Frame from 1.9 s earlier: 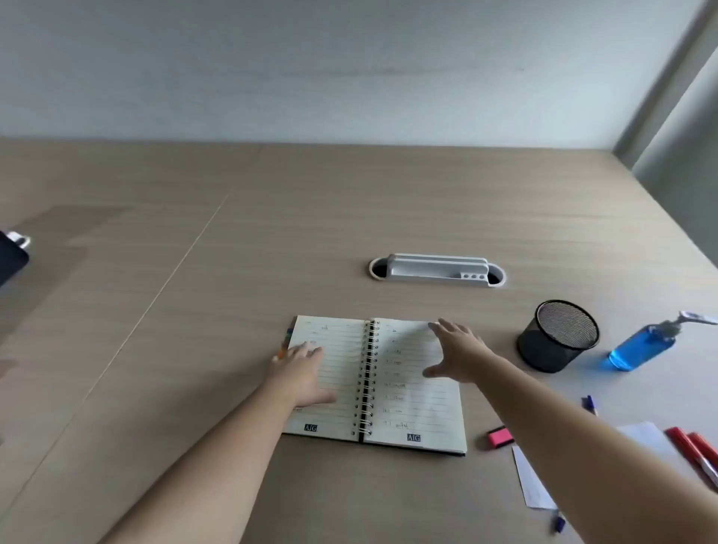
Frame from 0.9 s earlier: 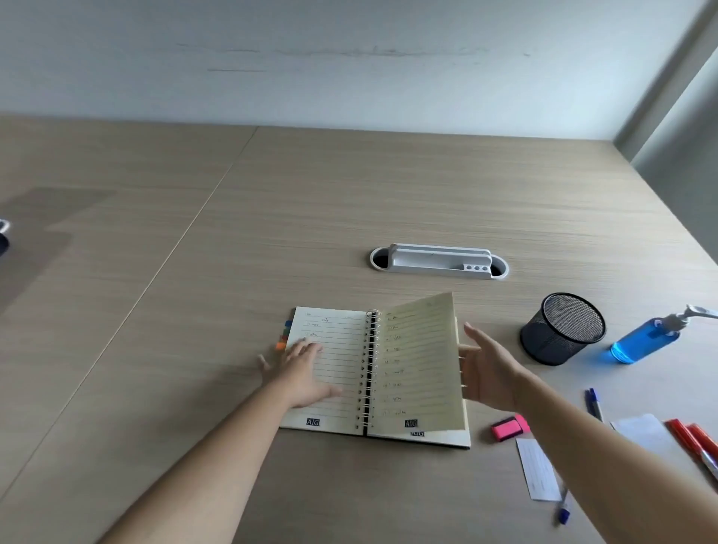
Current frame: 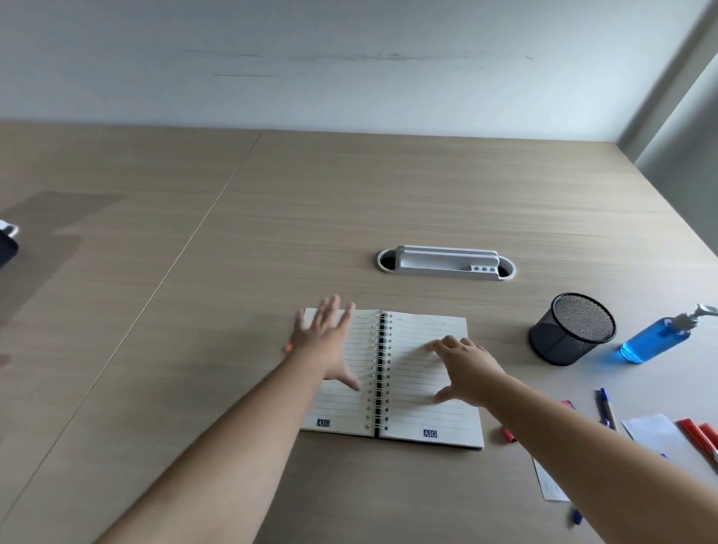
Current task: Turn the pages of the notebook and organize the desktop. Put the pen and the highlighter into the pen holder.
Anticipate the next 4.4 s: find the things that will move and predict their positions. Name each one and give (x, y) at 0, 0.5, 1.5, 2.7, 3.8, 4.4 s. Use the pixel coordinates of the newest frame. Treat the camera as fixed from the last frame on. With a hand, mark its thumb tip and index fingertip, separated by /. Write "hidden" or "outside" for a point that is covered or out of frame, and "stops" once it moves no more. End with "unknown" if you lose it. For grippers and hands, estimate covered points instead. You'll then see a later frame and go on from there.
spiral notebook: (383, 377) (383, 377) (400, 320) stops
pink highlighter: (536, 421) (536, 421) (536, 421) (592, 437) (580, 319) (566, 314)
blue and white pen: (577, 516) (577, 516) (577, 516) (685, 522) (611, 306) (577, 303)
left hand: (364, 388)/(349, 298) (360, 401)/(364, 329) (377, 365)/(361, 313) (521, 436)/(503, 417) (575, 296)/(560, 282) (636, 412)/(621, 414)
right hand: (430, 397)/(425, 342) (432, 389)/(427, 339) (441, 369)/(444, 321) (592, 453)/(599, 454) (593, 314)/(597, 314) (689, 418)/outside

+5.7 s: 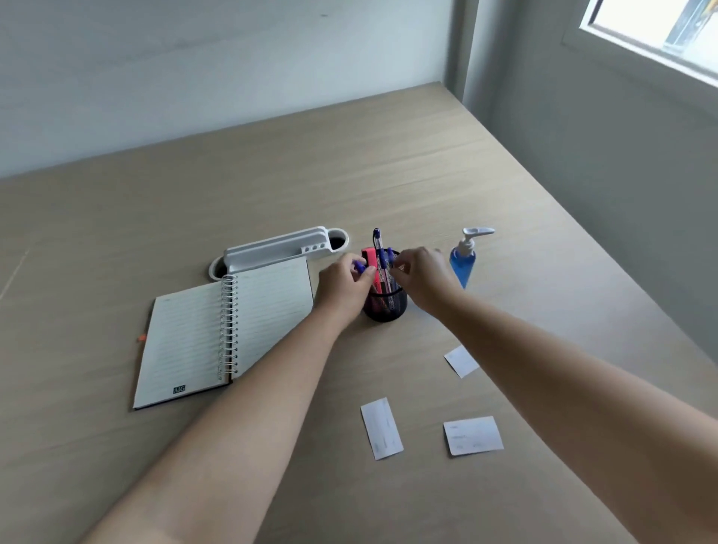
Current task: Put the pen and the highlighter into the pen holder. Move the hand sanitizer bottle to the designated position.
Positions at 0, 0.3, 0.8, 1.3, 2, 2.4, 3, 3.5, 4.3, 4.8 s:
tan pen with blue cap: (362, 269) (325, 238) stops
blue ballpoint pen: (392, 267) (341, 229) stops
red marker with white barrel: (531, 371) (531, 371) (531, 371) (547, 370) (358, 246) (362, 261) (323, 241) stops
red marker: hidden hidden (544, 360) (636, 363) (430, 264) (397, 258) (346, 220) stops
black mesh pen holder: (385, 293) (385, 293) (385, 293) (385, 293) (385, 293) (385, 293) (385, 293) (377, 285) (341, 252) (339, 253)
left hand: (371, 264)/(365, 264) (366, 257)/(361, 238) (514, 362)/(513, 343) (539, 367)/(532, 356) (355, 257)/(349, 249) (369, 268)/(361, 254) (350, 258)/(333, 244) (360, 277)/(353, 271) (324, 251)/(317, 256) (455, 239)/(448, 223)
right hand: (394, 264)/(395, 266) (433, 256)/(427, 259) (560, 375)/(564, 369) (613, 376)/(614, 374) (432, 248)/(428, 256) (387, 254)/(386, 253) (404, 248)/(410, 215) (395, 280)/(394, 263) (366, 251)/(364, 242) (476, 282)/(480, 267)

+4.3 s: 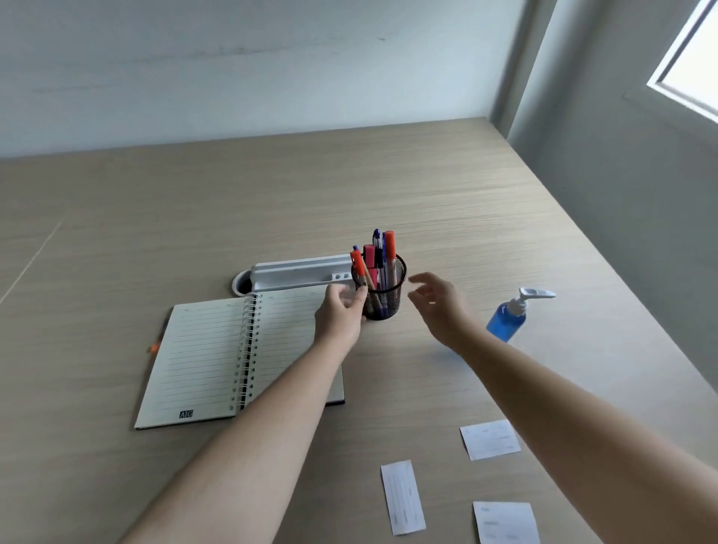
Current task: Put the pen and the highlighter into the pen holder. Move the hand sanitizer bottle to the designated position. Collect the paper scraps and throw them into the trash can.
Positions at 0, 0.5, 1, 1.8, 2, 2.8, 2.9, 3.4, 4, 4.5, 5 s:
blue hand sanitizer pump bottle: (508, 320) (508, 320) (494, 303) (438, 286) stops
narrow white paper scrap: (403, 497) (403, 497) (403, 497) (403, 497) (403, 497) (400, 489) (405, 484) (450, 421) (399, 416) (385, 446) outside
white paper scrap: (506, 524) (506, 524) (506, 524) (506, 524) (506, 524) (503, 507) (524, 485) (476, 449) (423, 433) (410, 468) outside
white paper scrap: (490, 439) (490, 439) (490, 439) (490, 439) (490, 439) (490, 439) (490, 439) (489, 440) (487, 441) (501, 455) outside
left hand: (366, 286)/(355, 289) (518, 300)/(509, 279) (511, 269)/(508, 264) (458, 259)/(449, 235) (439, 339)/(441, 319) (407, 490)/(394, 462) (404, 472)/(400, 464) (470, 417)/(464, 424) (417, 443)/(412, 428) (403, 476)/(398, 462) outside
right hand: (410, 293)/(407, 282) (528, 346)/(533, 328) (498, 308)/(500, 289) (464, 299)/(464, 282) (493, 362)/(486, 354) (512, 523)/(523, 493) (521, 506)/(530, 509) (480, 478)/(485, 469) (481, 433)/(526, 433) (495, 459)/(502, 453) outside

